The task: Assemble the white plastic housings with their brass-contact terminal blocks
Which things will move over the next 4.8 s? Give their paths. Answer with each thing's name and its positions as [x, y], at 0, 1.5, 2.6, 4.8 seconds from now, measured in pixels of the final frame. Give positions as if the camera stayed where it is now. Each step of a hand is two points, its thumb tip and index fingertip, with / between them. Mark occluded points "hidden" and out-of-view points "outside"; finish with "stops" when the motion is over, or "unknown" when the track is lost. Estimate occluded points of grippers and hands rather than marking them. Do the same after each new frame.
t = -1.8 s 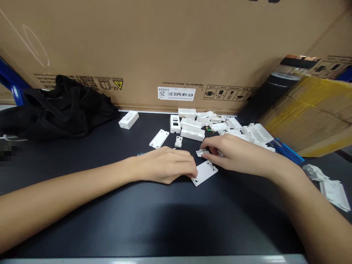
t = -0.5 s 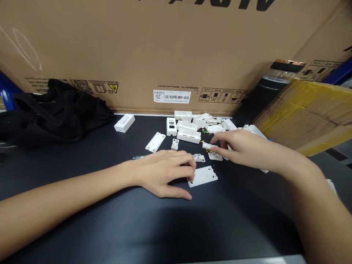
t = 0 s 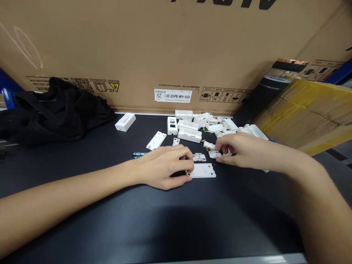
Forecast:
large white plastic plate with corner holes: [201, 171] [201, 173] [195, 180] [199, 175]
left hand: [189, 178]/[188, 174] [187, 171]/[190, 170] [186, 169]/[185, 169] [190, 175]/[191, 175]
right hand: [217, 159]/[221, 157] [218, 161]/[222, 158] [216, 159]/[226, 161] [252, 143]/[242, 139]

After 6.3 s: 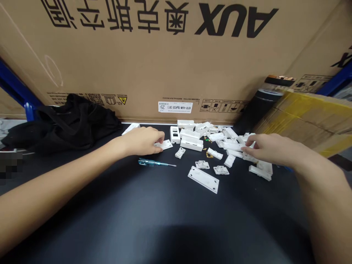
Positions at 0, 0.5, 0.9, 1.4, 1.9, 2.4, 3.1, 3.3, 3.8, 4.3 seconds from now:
large white plastic plate with corner holes: [203, 180] [203, 180] [203, 180] [203, 180] [203, 180] [205, 182] [194, 193] [195, 190] [190, 180] [186, 174]
narrow white plastic plate with corner holes: [164, 145] [172, 150] stops
small white terminal block shell: [180, 153] [180, 153] [180, 153] [180, 153] [180, 153] [180, 153] [180, 153] [180, 153] [182, 155] [188, 158]
left hand: [162, 149]/[160, 145] [173, 153]/[173, 151] [177, 156]/[176, 153] [175, 145]/[180, 139] [179, 146]/[181, 141] [197, 183]/[194, 181] [187, 201]/[178, 201] [189, 197]/[178, 198] [181, 195]/[176, 195] [176, 189]/[171, 189]

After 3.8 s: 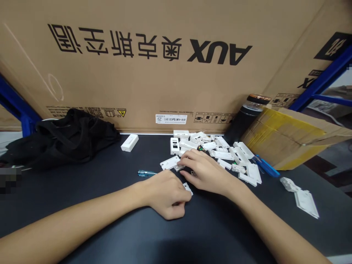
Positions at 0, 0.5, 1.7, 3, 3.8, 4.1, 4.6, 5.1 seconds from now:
large white plastic plate with corner holes: [186, 189] [182, 184] [186, 199] hidden hidden hidden hidden hidden
small white terminal block shell: [179, 167] [184, 169] [203, 188] [211, 206] [193, 195] [190, 192] [190, 194] [193, 195]
small brass contact: hidden hidden hidden [203, 164] [205, 176] [201, 186] stops
left hand: [179, 204]/[174, 204] [174, 199]/[169, 199] [180, 203]/[187, 204] [197, 216]/[205, 216] [189, 196]/[188, 196] [188, 196]/[181, 195] [186, 197]/[182, 195] [187, 197]/[185, 194]
right hand: [183, 170]/[180, 169] [187, 169]/[189, 173] [217, 163]/[221, 165] [208, 165]/[207, 167] [212, 179]/[212, 181] [212, 190]/[210, 192] [207, 185]/[211, 190] [206, 183]/[207, 190]

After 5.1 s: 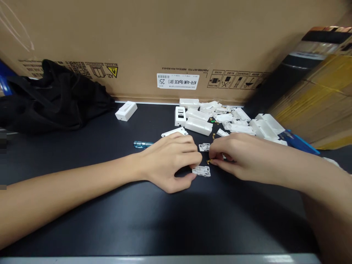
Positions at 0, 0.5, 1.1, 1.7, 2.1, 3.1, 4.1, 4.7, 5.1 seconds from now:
small brass contact: [209, 162] [201, 149] [201, 147] [204, 146] [205, 148] [204, 150] [197, 146] [195, 141] [196, 142]
left hand: [193, 172]/[191, 169] [204, 157]/[201, 154] [202, 154]/[199, 151] [200, 149]/[202, 147] [200, 148]/[202, 146] [198, 152]/[198, 153] [193, 147]/[193, 150] [193, 145]/[193, 147] [196, 144]/[196, 145]
right hand: [219, 158]/[219, 166] [213, 150]/[209, 155] [212, 153]/[203, 152] [215, 150]/[210, 154] [215, 149]/[209, 156] [211, 154]/[210, 156] [206, 148]/[202, 151] [206, 145]/[205, 151] [205, 144]/[201, 147]

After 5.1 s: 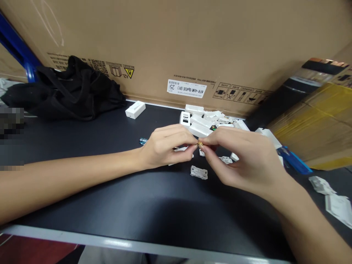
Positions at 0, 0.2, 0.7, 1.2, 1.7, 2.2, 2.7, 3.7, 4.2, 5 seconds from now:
small white terminal block shell: [199, 172] [199, 172] [199, 172] [199, 172] [199, 172] [198, 172] [212, 176] [194, 187] [197, 181] [198, 181]
small brass contact: [200, 144] [202, 143] [201, 140] [201, 140] [202, 142] [216, 140] [213, 145] [206, 172] [208, 175] [202, 179]
left hand: [198, 147]/[199, 148] [201, 149]/[201, 147] [202, 150]/[201, 146] [202, 150]/[201, 148] [199, 147]/[201, 147] [199, 176]/[204, 149] [197, 176]/[199, 175] [191, 192]/[191, 188] [193, 184]/[193, 182] [193, 184]/[194, 180]
right hand: [207, 147]/[203, 150] [209, 145]/[203, 147] [207, 145]/[201, 143] [207, 145]/[202, 145] [208, 146]/[205, 149] [224, 143]/[221, 147] [223, 152]/[221, 156] unknown

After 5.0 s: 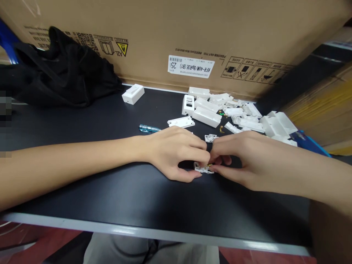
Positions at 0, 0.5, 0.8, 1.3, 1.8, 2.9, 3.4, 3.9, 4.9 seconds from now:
small brass contact: [222, 129] [222, 129] [222, 129] [222, 129] [225, 128] [222, 120] [259, 104] hidden [253, 118]
left hand: [199, 172]/[199, 168] [199, 171]/[205, 167] [199, 170]/[209, 168] [198, 164]/[208, 166] [200, 156]/[215, 155] [216, 124]/[212, 123] [237, 125]/[236, 125] [242, 122]/[247, 128] [229, 131]/[239, 125]
right hand: [219, 166]/[219, 174] [223, 152]/[223, 159] [225, 144]/[231, 150] [230, 138]/[237, 146] [235, 126]/[228, 129] [228, 125]/[228, 127] [252, 121]/[248, 121] [253, 113]/[255, 109] [237, 126]/[244, 129]

